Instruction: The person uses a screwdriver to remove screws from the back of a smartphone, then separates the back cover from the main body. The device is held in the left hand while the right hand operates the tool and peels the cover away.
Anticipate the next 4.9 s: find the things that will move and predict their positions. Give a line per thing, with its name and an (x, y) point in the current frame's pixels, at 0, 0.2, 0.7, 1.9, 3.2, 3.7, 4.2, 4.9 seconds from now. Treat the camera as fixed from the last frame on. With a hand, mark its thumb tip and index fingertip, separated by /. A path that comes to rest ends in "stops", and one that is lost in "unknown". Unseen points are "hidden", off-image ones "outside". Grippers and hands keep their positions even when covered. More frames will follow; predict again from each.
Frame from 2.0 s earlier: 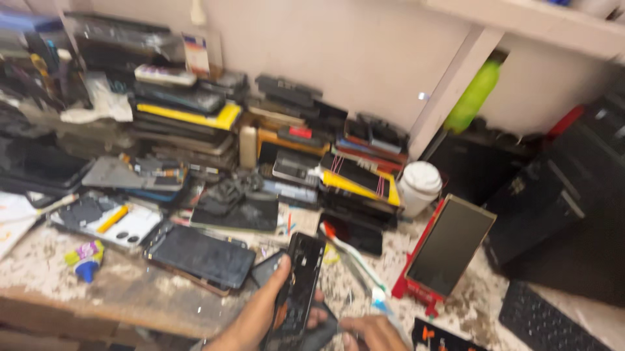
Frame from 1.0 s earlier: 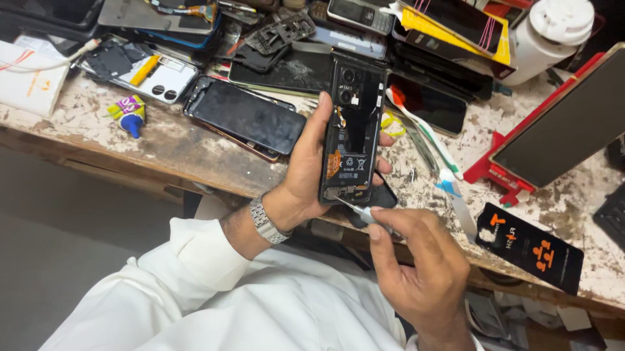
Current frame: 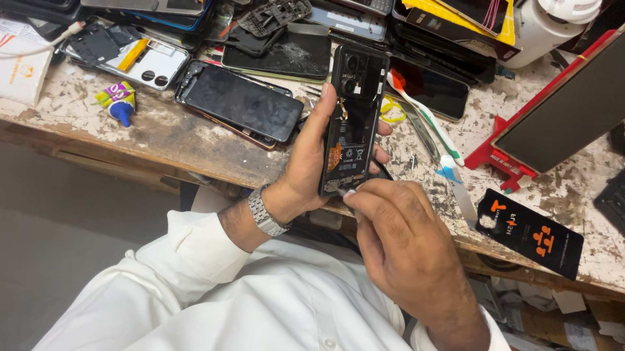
black smartphone with exposed battery: (353, 121) (355, 121) (357, 125) (366, 134) (361, 139) (359, 139) (355, 136) (360, 140)
silver precision screwdriver: (350, 195) (350, 197) (352, 197) (366, 222) (372, 203) (368, 204) (353, 215) (367, 207)
left hand: (323, 87)/(380, 99) (321, 83)/(381, 99) (324, 86)/(387, 104) (330, 89)/(402, 113) (324, 99)/(391, 117) (320, 95)/(392, 112) (315, 93)/(387, 114) (321, 107)/(387, 131)
right hand: (357, 215)/(360, 196) (356, 209)/(359, 186) (355, 212)/(358, 199) (369, 233)/(368, 234) (381, 207)/(382, 197) (377, 212)/(382, 202) (357, 224)/(365, 219) (376, 206)/(376, 198)

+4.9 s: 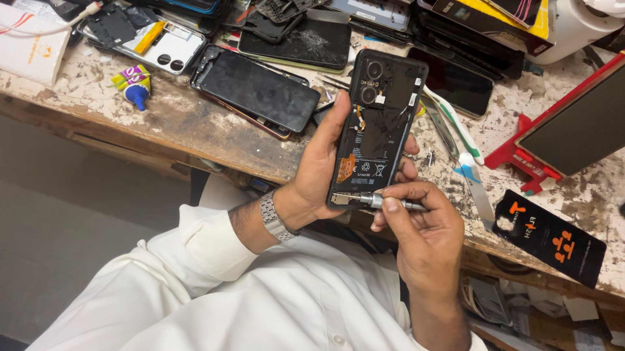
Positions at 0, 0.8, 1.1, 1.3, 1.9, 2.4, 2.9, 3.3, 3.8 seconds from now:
black smartphone with exposed battery: (376, 131) (372, 133) (370, 130) (366, 127) (372, 133) (369, 130) (359, 121) stops
silver precision screwdriver: (379, 201) (375, 214) (372, 209) (365, 207) (377, 200) (378, 201) (366, 215) (364, 218) (364, 209)
left hand: (336, 95)/(404, 123) (326, 88)/(412, 107) (323, 86)/(407, 105) (320, 86)/(400, 101) (326, 100)/(401, 135) (322, 97)/(402, 121) (312, 85)/(393, 92) (310, 83)/(394, 88) (313, 89)/(387, 90)
right hand: (389, 200)/(389, 192) (381, 224)/(386, 214) (375, 219)/(381, 212) (371, 218)/(379, 210) (386, 197)/(386, 191) (384, 199)/(383, 192) (363, 223)/(368, 224) (361, 228)/(364, 232) (365, 220)/(370, 214)

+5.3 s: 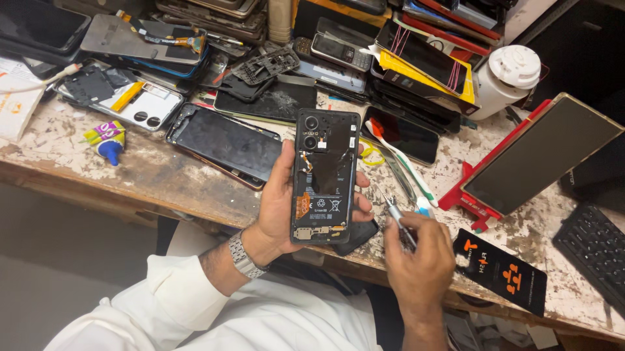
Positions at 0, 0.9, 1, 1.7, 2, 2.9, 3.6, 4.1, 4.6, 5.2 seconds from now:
black smartphone with exposed battery: (324, 177) (331, 182) (331, 179) (329, 176) (330, 174) (325, 169) (334, 176) (336, 173) (332, 171) (335, 166)
left hand: (283, 140)/(356, 150) (288, 144)/(364, 156) (285, 141)/(362, 156) (332, 169)/(361, 145) (337, 187)/(359, 143) (334, 177)/(355, 137) (345, 178)/(364, 166) (344, 175)/(361, 166) (339, 169)/(358, 163) (346, 179)/(357, 164)
right hand: (393, 221)/(405, 225) (401, 236)/(421, 221) (511, 302)/(486, 219) (451, 249)/(468, 235) (445, 252)/(466, 238) (446, 250)/(462, 245) (352, 234)/(357, 223) (345, 231)/(350, 221) (347, 226)/(350, 218) (347, 224)/(350, 215)

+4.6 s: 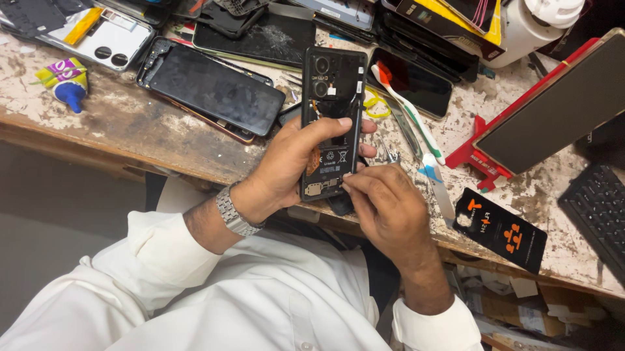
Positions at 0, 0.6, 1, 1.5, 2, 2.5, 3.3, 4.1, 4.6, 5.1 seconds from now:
black smartphone with exposed battery: (332, 124) (337, 117) (330, 118) (333, 120) (329, 116) (326, 114) (351, 134) (398, 159) (368, 162) (347, 136)
left hand: (341, 121)/(362, 115) (348, 132)/(361, 115) (340, 108)/(368, 92) (335, 105)/(368, 80) (327, 98)/(365, 73) (301, 77)/(364, 71) (366, 132)/(366, 75) (372, 151)/(377, 130) (344, 119)/(371, 125) (346, 120)/(340, 89)
right hand: (347, 185)/(351, 177) (347, 183)/(351, 174) (380, 187)/(386, 176) (373, 200)/(380, 169) (367, 197)/(373, 170) (363, 199)/(369, 171) (397, 193)/(408, 166) (410, 204)/(432, 191) (382, 202)/(405, 178) (355, 207)/(367, 197)

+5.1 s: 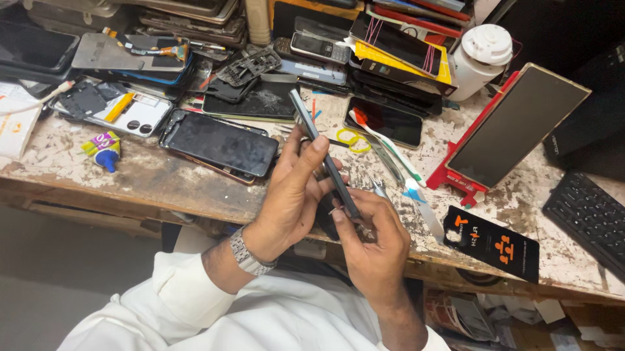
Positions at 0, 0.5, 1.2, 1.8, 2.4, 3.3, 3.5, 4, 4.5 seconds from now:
black smartphone with exposed battery: (324, 156) (333, 159) (359, 174) (313, 169) (323, 164) (336, 168) stops
thin metal pry blade with blue tip: (427, 214) (427, 214) (427, 214) (427, 214) (417, 199) (384, 193) (380, 194) (376, 195) (384, 190)
left hand: (318, 142)/(317, 123) (318, 152)/(307, 118) (340, 181)/(338, 150) (341, 199)/(315, 130) (347, 187)/(323, 120) (348, 188)/(342, 128) (347, 190)/(344, 130) (347, 193)/(345, 131) (348, 198)/(354, 134)
right hand: (338, 212)/(347, 203) (345, 205)/(357, 190) (366, 193)/(376, 181) (383, 197)/(383, 183) (415, 196)/(427, 189) (383, 198)/(393, 192) (379, 198)/(387, 191) (376, 197)/(387, 194) (382, 194)/(387, 193)

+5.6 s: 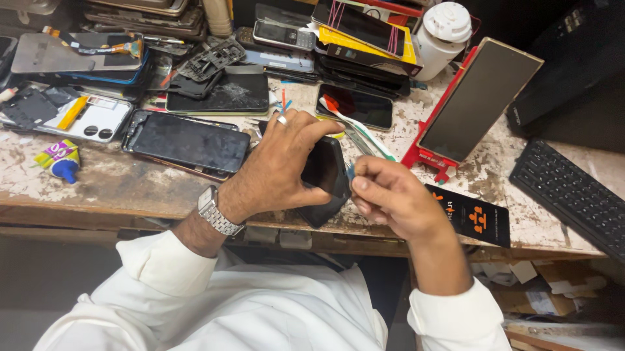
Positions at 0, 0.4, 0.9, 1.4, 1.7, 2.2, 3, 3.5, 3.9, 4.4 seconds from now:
black smartphone with exposed battery: (314, 161) (308, 149) (279, 145) (262, 122) (266, 118) (304, 142) (311, 148) (305, 152) (304, 152) (310, 163)
thin metal pry blade with blue tip: (353, 175) (355, 174) (333, 167) (327, 162) (357, 157) hidden hidden hidden hidden hidden
left hand: (327, 196)/(336, 124) (315, 185)/(336, 111) (288, 182)/(320, 118) (267, 161)/(301, 103) (278, 157)/(308, 87) (313, 181)/(344, 105) (321, 184)/(338, 115) (321, 187)/(333, 119) (316, 188)/(329, 120) (318, 196)/(345, 132)
right hand: (357, 179)/(355, 186) (358, 183)/(365, 164) (327, 182)/(334, 174) (322, 177)/(329, 170) (355, 166)/(363, 154) (355, 174)/(353, 155) (359, 176)/(359, 155) (354, 176)/(361, 160) (353, 174)/(369, 166) (362, 164)/(356, 144)

